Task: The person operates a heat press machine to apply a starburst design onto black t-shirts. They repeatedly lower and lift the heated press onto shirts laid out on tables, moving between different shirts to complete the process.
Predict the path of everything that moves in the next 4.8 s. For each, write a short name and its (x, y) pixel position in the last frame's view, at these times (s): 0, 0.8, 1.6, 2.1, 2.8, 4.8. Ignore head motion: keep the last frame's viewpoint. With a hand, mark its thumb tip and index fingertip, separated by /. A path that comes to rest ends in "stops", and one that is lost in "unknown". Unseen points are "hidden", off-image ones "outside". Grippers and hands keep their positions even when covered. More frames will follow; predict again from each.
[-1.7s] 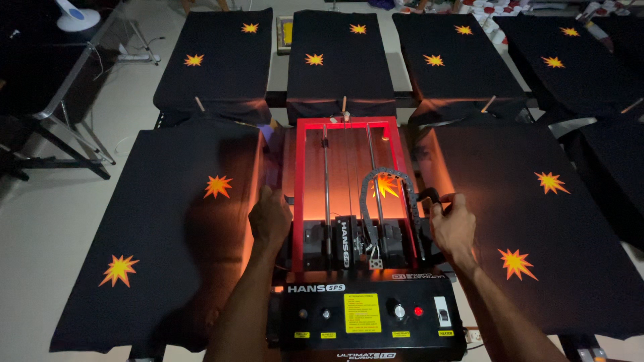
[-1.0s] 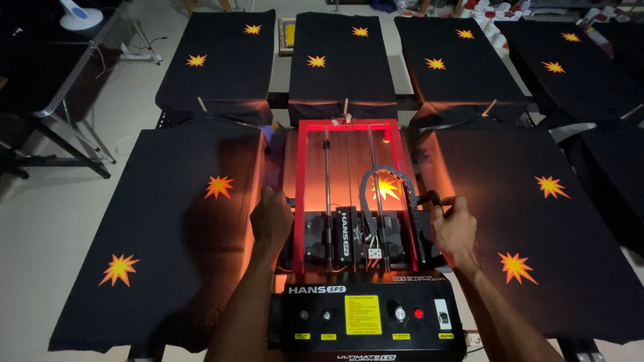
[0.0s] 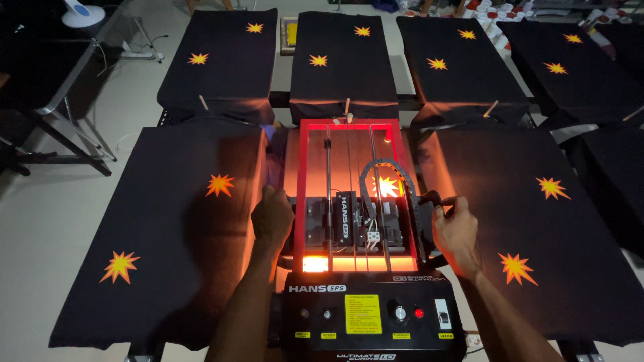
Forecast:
left hand: (284, 199)/(285, 202) (286, 195)/(285, 201) (285, 199)/(286, 202) (286, 200)/(286, 202) (286, 200)/(286, 203) (285, 205)/(294, 223)
right hand: (442, 206)/(446, 204) (439, 209)/(445, 205) (440, 209)/(445, 205) (437, 210)/(445, 206) (439, 210)/(445, 206) (440, 208)/(436, 219)

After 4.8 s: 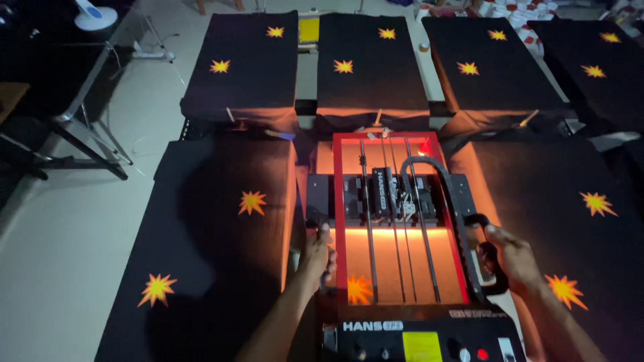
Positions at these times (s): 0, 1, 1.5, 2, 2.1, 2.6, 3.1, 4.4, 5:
red and black heat press machine: (404, 266) (404, 266) (404, 267) (405, 268) (406, 263) (444, 231) (419, 255) (408, 260) (405, 269)
left hand: (323, 225)/(332, 242) (323, 228)/(333, 242) (325, 229)/(332, 244) (326, 220)/(317, 233) (324, 219)/(325, 234) (338, 168)/(338, 193) (327, 190)/(319, 219) (325, 224)/(331, 226) (326, 233)/(328, 246)
right hand: (489, 230)/(484, 241) (493, 230)/(485, 237) (489, 228)/(490, 244) (487, 231)/(484, 224) (489, 227)/(484, 218) (584, 207)/(565, 181) (533, 235)/(524, 223) (496, 234)/(483, 218) (498, 232)/(486, 229)

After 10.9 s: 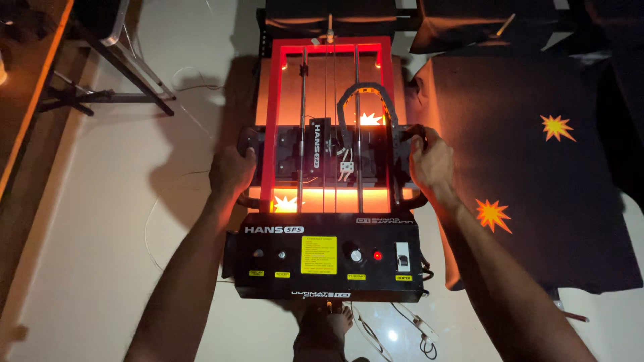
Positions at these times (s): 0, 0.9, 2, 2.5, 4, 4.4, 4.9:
right hand: (417, 137)/(415, 133) (416, 138)/(414, 137) (415, 136)/(415, 133) (416, 135)/(418, 133) (413, 140)/(419, 148) (413, 140)/(423, 145) (415, 140)/(427, 146)

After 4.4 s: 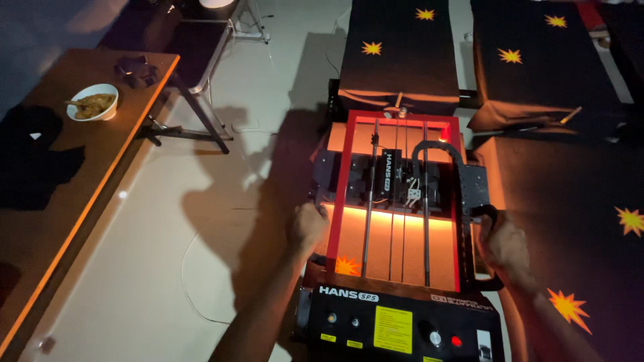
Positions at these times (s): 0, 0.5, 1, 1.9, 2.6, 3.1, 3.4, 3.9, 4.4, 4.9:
left hand: (320, 205)/(317, 215) (323, 209)/(316, 212) (336, 222)/(349, 189) (336, 219)/(344, 197) (337, 215)/(344, 196) (333, 218)/(340, 201) (348, 210)/(342, 208) (348, 215)/(337, 220) stops
right hand: (486, 218)/(494, 223) (485, 216)/(496, 224) (481, 217)/(502, 218) (484, 219)/(498, 221) (486, 219)/(498, 222) (482, 218)/(493, 220) (478, 227)/(479, 226) (474, 230)/(476, 229) (472, 232)/(475, 229) (472, 230)/(474, 224)

